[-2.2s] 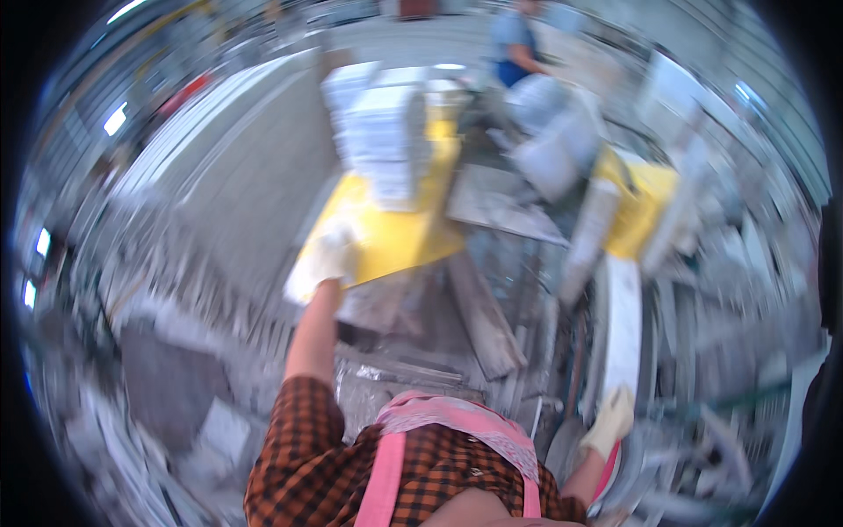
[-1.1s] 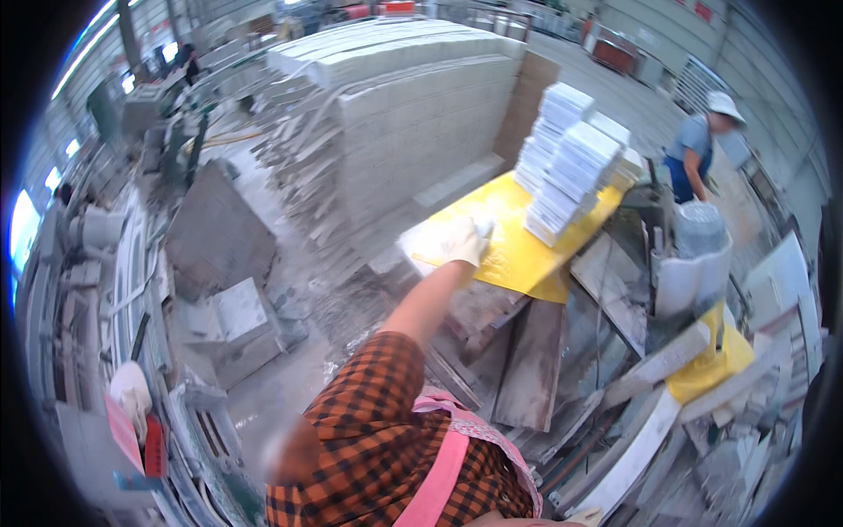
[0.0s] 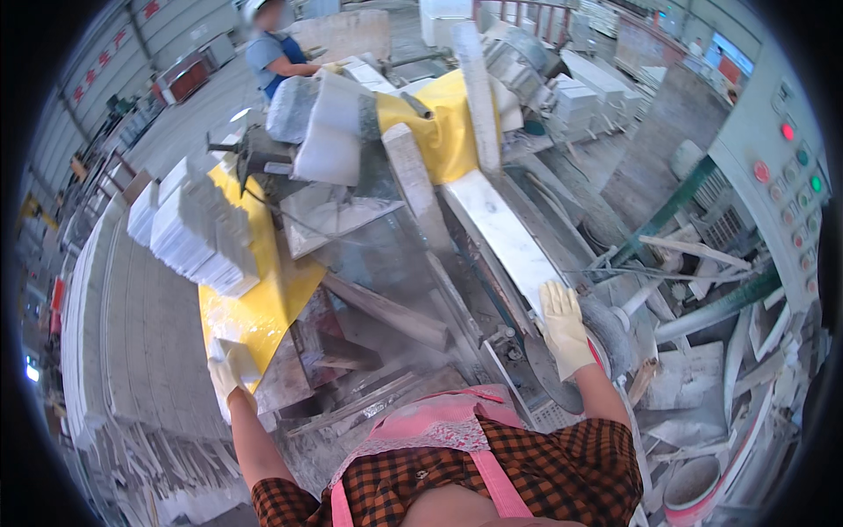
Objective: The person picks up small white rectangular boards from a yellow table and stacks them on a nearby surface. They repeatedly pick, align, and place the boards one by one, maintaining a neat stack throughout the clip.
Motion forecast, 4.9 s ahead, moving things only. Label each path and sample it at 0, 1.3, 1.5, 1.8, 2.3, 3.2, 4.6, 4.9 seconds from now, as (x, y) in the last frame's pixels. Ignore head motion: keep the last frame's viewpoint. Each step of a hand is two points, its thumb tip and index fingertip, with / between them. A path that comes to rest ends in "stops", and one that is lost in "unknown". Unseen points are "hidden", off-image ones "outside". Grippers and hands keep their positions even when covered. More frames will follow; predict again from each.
small white marble tiles: (549, 296) (471, 256) (332, 302) (251, 331) hidden hidden hidden hidden
left hand: (230, 351)/(220, 353) (239, 349)/(237, 358) (247, 349)/(238, 349) (248, 343)/(244, 358) (253, 344)/(240, 347) (241, 349)/(224, 351) stops
right hand: (542, 319)/(545, 286) (462, 269)/(467, 255) (336, 298)/(340, 295) (246, 337)/(250, 330) (260, 352)/(258, 338) (497, 287)/(513, 257) (500, 289)/(516, 268) (502, 291)/(518, 272)

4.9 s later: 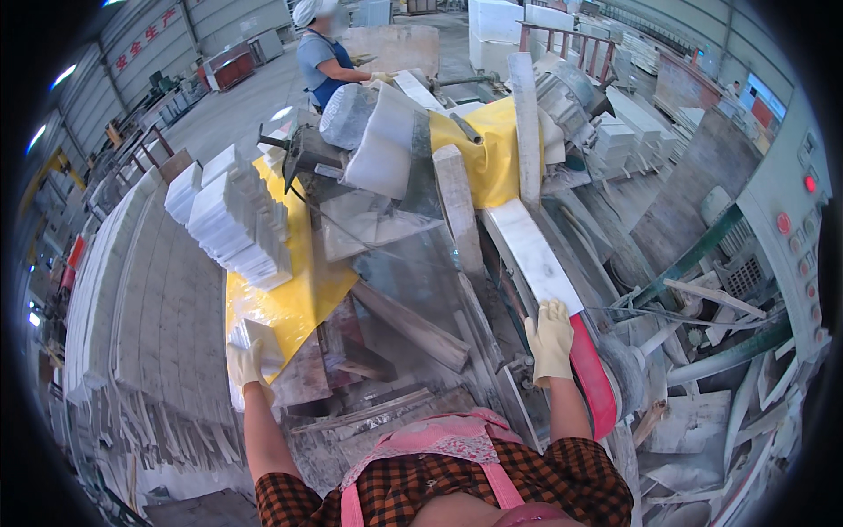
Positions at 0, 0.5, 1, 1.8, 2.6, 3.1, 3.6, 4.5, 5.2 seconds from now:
small white marble tiles: (558, 299) (558, 299) (562, 309) (545, 279) (410, 282) (261, 324) hidden hidden hidden
left hand: (258, 345)/(241, 344) (257, 342)/(239, 342) (257, 346)/(240, 346) (260, 344)/(239, 348) (272, 338)/(254, 347) (282, 345)/(255, 344) (289, 353)/(258, 350) (275, 350)/(247, 343) (268, 345)/(232, 343)
right hand: (528, 320)/(545, 302) (531, 322)/(546, 305) (558, 334)/(556, 305) (545, 300)/(537, 274) (436, 269)/(437, 260) (286, 332)/(290, 318) (279, 345)/(278, 324) (401, 306)/(397, 303) (550, 313)/(551, 278)

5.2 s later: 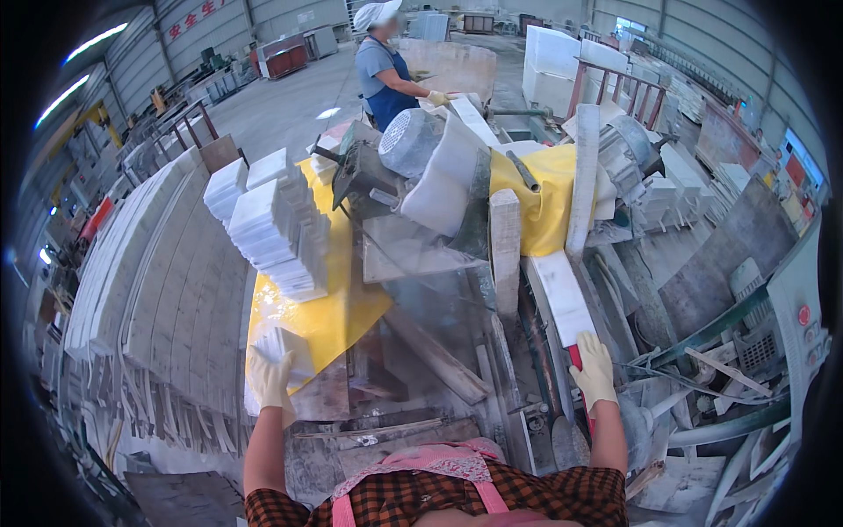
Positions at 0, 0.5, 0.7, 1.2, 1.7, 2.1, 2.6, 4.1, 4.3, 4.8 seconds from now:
small white marble tiles: (576, 329) (575, 323) (574, 315) (562, 298) (565, 296) (550, 274) (319, 335) hidden hidden hidden
left hand: (291, 356)/(253, 345) (286, 357)/(246, 345) (285, 357)/(246, 345) (295, 356)/(252, 349) (289, 359)/(249, 348) (291, 353)/(252, 343) (302, 352)/(267, 337) (302, 372)/(272, 333) (302, 368)/(272, 328) (260, 360)/(255, 363)
right hand: (573, 367)/(581, 333) (565, 339)/(571, 308) (565, 328)/(570, 305) (561, 315)/(558, 285) (566, 318)/(563, 292) (553, 290)/(557, 280) (334, 342)/(333, 328) (296, 389)/(297, 379) (323, 335)/(323, 330) (284, 339)/(284, 328)

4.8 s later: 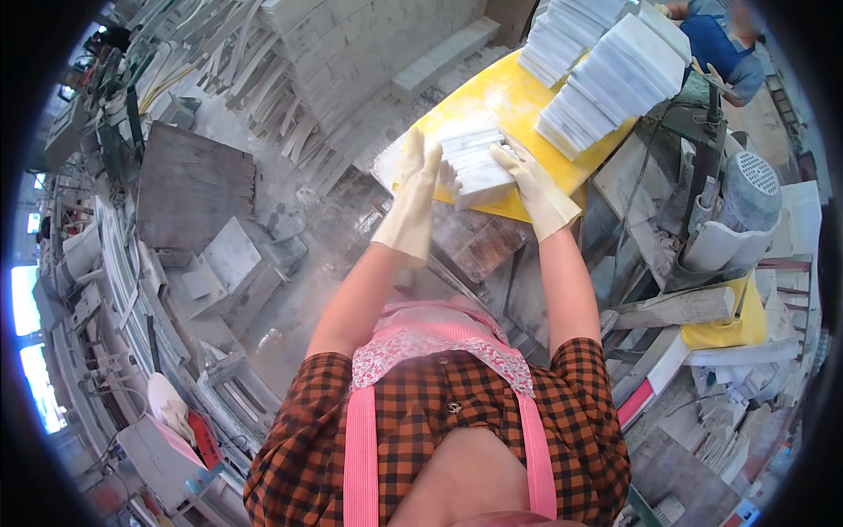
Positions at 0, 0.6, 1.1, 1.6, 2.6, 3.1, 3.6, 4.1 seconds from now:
stack of white marble tiles: (474, 165) (476, 165) (473, 159) (479, 165) (454, 146) (384, 87) (389, 119) (392, 113)
left hand: (454, 143)/(431, 129) (467, 145)/(436, 129) (466, 200)/(455, 119) (481, 189)/(477, 125) (459, 167)/(448, 118) (385, 101)/(386, 66) (380, 123)/(401, 104) (386, 113)/(406, 101)
right hand: (495, 148)/(495, 131) (503, 145)/(500, 132) (503, 142)/(497, 131) (499, 144)/(495, 132) (516, 159)/(511, 158) (480, 104)/(499, 91) (485, 106)/(517, 108) (482, 107)/(524, 116)

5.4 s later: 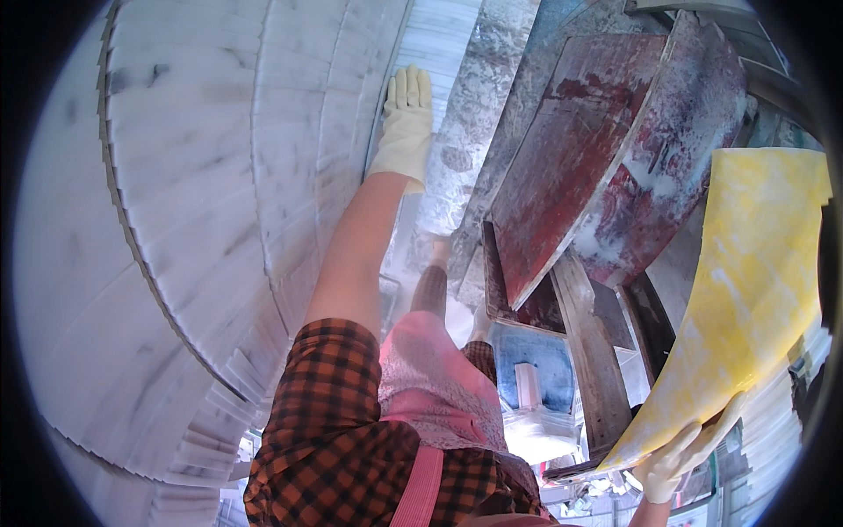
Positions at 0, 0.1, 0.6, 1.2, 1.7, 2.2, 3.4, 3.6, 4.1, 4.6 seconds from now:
left hand: (418, 104)/(423, 69) (415, 108)/(421, 73) (449, 182)/(448, 165) (433, 307)/(430, 291) (453, 194)/(456, 163) (447, 133)/(448, 106) (458, 356)/(458, 341) (496, 511)/(497, 493) (642, 474)/(637, 456) (661, 431)/(686, 416)
right hand: (679, 418)/(737, 404) (688, 418)/(742, 392) (701, 386)/(740, 359) (708, 368)/(749, 344) (704, 396)/(744, 363) (674, 419)/(728, 404) (696, 385)/(735, 354) (696, 469)/(732, 463) (651, 442)/(665, 445) (658, 440)/(668, 439)

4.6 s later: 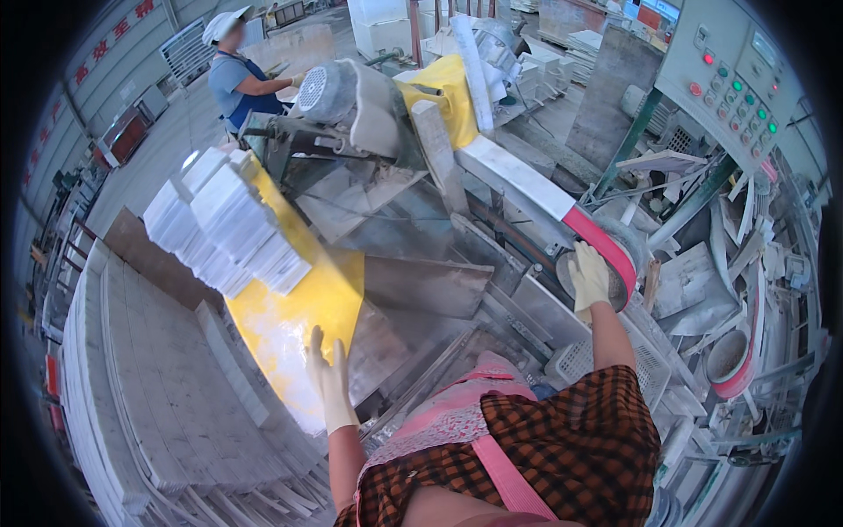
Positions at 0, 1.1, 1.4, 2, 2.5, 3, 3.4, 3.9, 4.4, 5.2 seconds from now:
small white marble tiles: (558, 206) (544, 197) (531, 190) (484, 193) (303, 376) (295, 381) (297, 378) (299, 366) (300, 354) (300, 350)
left hand: (337, 342)/(317, 328) (334, 319)/(313, 319) (335, 322)/(314, 321) (336, 317)/(317, 313) (294, 364)/(303, 375) (302, 369)/(294, 367) (299, 372)/(289, 368) (307, 364)/(308, 371) (317, 354)/(310, 354) (311, 345)/(310, 340)
right hand: (573, 263)/(578, 244) (545, 211)/(537, 192) (532, 204)/(523, 186) (479, 194)/(480, 198) (304, 382)/(294, 365) (415, 281)/(404, 267) (503, 203)/(507, 178) (503, 202)/(506, 183) unknown

